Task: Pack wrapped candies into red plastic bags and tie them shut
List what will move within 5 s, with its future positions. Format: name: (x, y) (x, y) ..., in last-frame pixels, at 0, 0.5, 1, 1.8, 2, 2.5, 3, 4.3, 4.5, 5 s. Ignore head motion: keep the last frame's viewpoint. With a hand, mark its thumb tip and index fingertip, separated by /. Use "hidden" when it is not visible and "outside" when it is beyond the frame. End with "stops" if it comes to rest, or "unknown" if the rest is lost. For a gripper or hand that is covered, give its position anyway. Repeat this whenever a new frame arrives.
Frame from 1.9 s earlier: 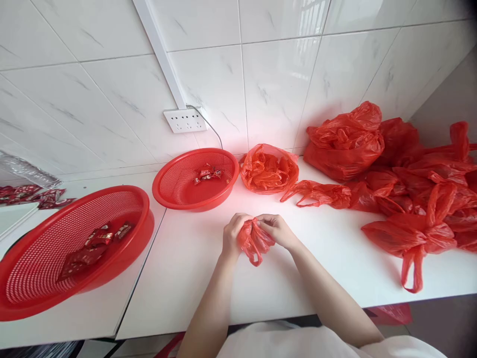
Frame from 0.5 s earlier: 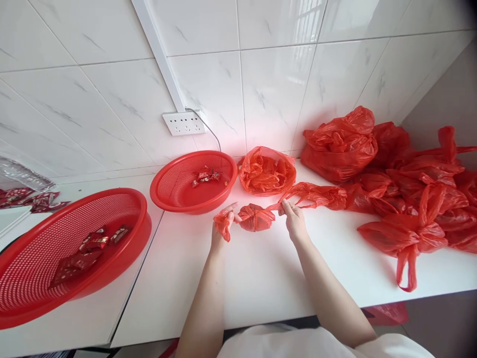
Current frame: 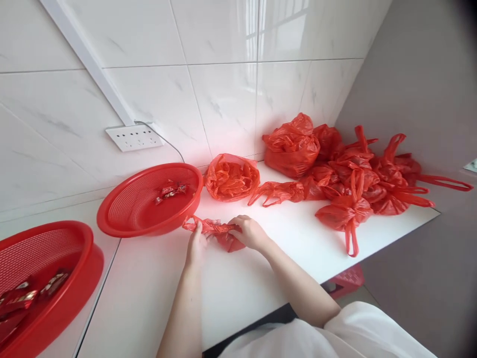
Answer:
small red plastic candy bag: (227, 237) (418, 190) (375, 226) stops
red plastic bag: (279, 192) (279, 192) (279, 192) (238, 229) (230, 234) (218, 230) (220, 239) (227, 245) (225, 246) (219, 246)
bunch of wrapped candies: (171, 192) (171, 192) (171, 192) (171, 192) (171, 192) (171, 192) (171, 192) (171, 192) (171, 192) (172, 176)
left hand: (200, 220)/(213, 221) (211, 223)/(213, 227) (216, 225)/(218, 230) (238, 239)/(240, 231) (229, 239)/(235, 235) (221, 242)/(200, 226) (193, 254)/(183, 241) (195, 264)/(211, 258) (199, 240)/(201, 240) (174, 232)/(170, 233)
right hand: (231, 231)/(227, 230) (407, 213)/(411, 209) (342, 182)/(338, 176) (244, 224)/(243, 224) (245, 222)/(240, 225) (248, 218)/(241, 221) (250, 232)/(243, 223) (255, 243)/(240, 228) (251, 239)/(240, 230) (213, 261)/(204, 251)

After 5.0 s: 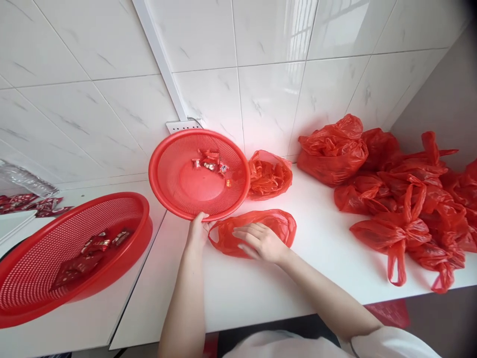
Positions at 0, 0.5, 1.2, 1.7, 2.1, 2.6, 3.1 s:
red plastic colander basket: (199, 176) (229, 162) (249, 169) (264, 174) (249, 170) (217, 161) (246, 171)
bunch of wrapped candies: (212, 164) (245, 203) (250, 207) (258, 211) (264, 204) (246, 197) (253, 229)
left hand: (208, 214)/(205, 214) (222, 219)/(225, 210) (233, 220)/(233, 212) (237, 225)/(241, 217) (232, 220)/(232, 215) (221, 216)/(218, 205) (230, 220)/(232, 216)
right hand: (242, 246)/(234, 236) (258, 224)/(253, 214) (256, 230)/(254, 218) (260, 220)/(261, 200) (276, 205)/(275, 201) (260, 222)/(257, 210) (262, 222)/(253, 216)

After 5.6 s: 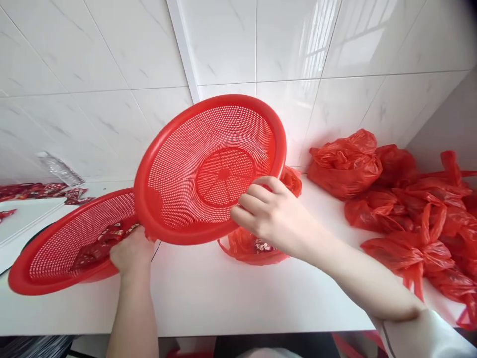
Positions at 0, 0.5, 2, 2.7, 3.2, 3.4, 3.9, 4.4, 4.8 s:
red plastic bag: (252, 248) (252, 248) (261, 237) (264, 218) (253, 236) (251, 230) (255, 210) (259, 229) (256, 214)
red plastic colander basket: (212, 171) (80, 249) (98, 236) stops
red plastic colander basket: (86, 241) (202, 195) (196, 184) stops
bunch of red wrapped candies: (103, 244) (197, 199) (202, 186) stops
left hand: (160, 230)/(153, 233) (185, 221)/(191, 224) (231, 245)/(227, 253) (234, 199)/(228, 167) (254, 195)/(259, 206) (249, 192)/(258, 202) (251, 213)/(261, 208) (245, 199)/(252, 196) (240, 198)/(249, 190)
right hand: (252, 203)/(252, 221) (153, 260)/(154, 272) (297, 228)/(293, 227) (310, 172)/(317, 174) (260, 199)/(253, 196) (264, 196)/(263, 194) (268, 199)/(264, 200) (261, 195)/(260, 193) (271, 182)/(265, 184)

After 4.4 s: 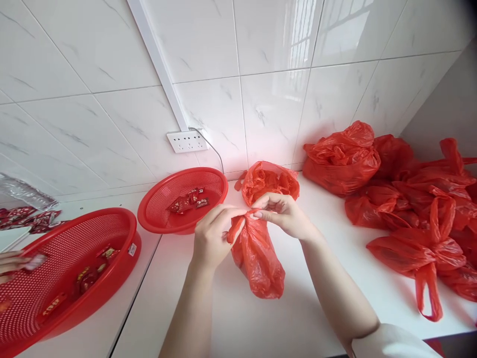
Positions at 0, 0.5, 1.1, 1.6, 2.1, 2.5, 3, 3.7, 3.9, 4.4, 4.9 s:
red plastic bag: (258, 257) (253, 234) (266, 223) (265, 251) (285, 247) (361, 233) stops
red bag of spare bags: (270, 182) (270, 182) (270, 182) (270, 182) (270, 182) (270, 182) (268, 185) (275, 223) (272, 227) (277, 222) (264, 177)
thin red plastic bag: hidden hidden hidden hidden hidden hidden hidden hidden (286, 200) (275, 205) (261, 211)
left hand: (238, 218)/(246, 215) (233, 216)/(242, 207) (220, 218)/(216, 226) (224, 223)/(223, 221) (228, 224)/(227, 221) (229, 224)/(229, 223) (234, 227)/(234, 226) (275, 231)/(269, 212) (265, 242)/(269, 233) unknown
right hand: (257, 214)/(255, 210) (268, 195)/(260, 197) (308, 183)/(301, 182) (253, 243)/(251, 217) (299, 244)/(286, 240) (366, 219)/(374, 214) (278, 192)/(278, 184) (263, 199)/(258, 199) (305, 179)/(307, 180) (278, 215)/(279, 217) (289, 187)/(283, 188)

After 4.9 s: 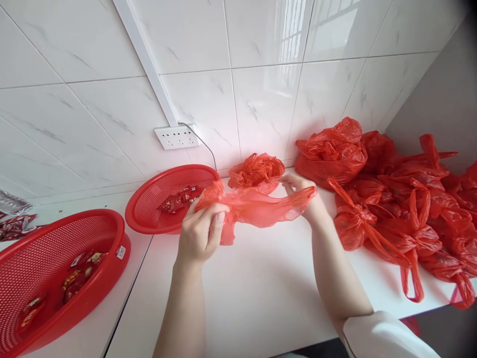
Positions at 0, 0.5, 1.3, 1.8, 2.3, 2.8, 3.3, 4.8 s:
red plastic colander basket: (171, 199) (171, 199) (171, 199) (171, 199) (171, 199) (171, 199) (175, 203) (211, 173)
red bag of spare bags: (257, 174) (268, 185) stops
thin red plastic bag: (257, 207) (285, 274) (239, 221) (248, 239) (251, 260) (248, 267) (252, 257) (252, 257)
bunch of red wrapped candies: (179, 199) (179, 199) (179, 199) (179, 199) (179, 199) (179, 199) (180, 208) (232, 206)
left hand: (220, 215)/(230, 219) (259, 236)/(256, 240) (199, 220)/(205, 232) (245, 239)/(249, 238) unknown
right hand: (283, 183)/(277, 184) (317, 283)/(296, 284) (258, 231)/(260, 224) (266, 250)/(255, 228) (266, 238)/(257, 234) (274, 267)/(248, 236) (246, 253)/(234, 234) (237, 226)/(236, 201)

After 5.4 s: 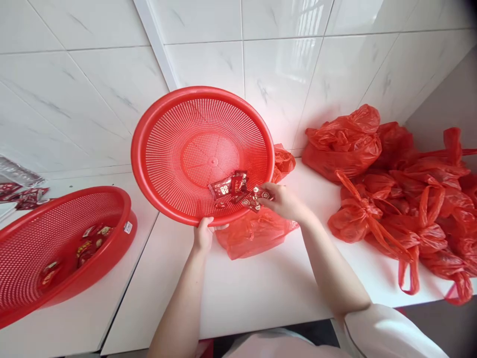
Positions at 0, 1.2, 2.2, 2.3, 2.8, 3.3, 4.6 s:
red plastic colander basket: (203, 156) (241, 167) (227, 161) (227, 163) (218, 162) (207, 159) (201, 157)
bunch of red wrapped candies: (238, 191) (254, 201) (242, 198) (241, 200) (242, 201) (268, 221) (273, 215)
left hand: (214, 216)/(214, 207) (230, 221)/(235, 214) (222, 219)/(225, 210) (221, 218)/(225, 210) (216, 217)/(218, 210) (215, 215)/(213, 205) (212, 214)/(212, 209)
right hand: (262, 201)/(260, 200) (240, 217)/(234, 209) (241, 225)/(239, 201) (244, 229)/(235, 208) (257, 208)/(253, 206) (271, 204)/(271, 203) (283, 208)/(288, 211)

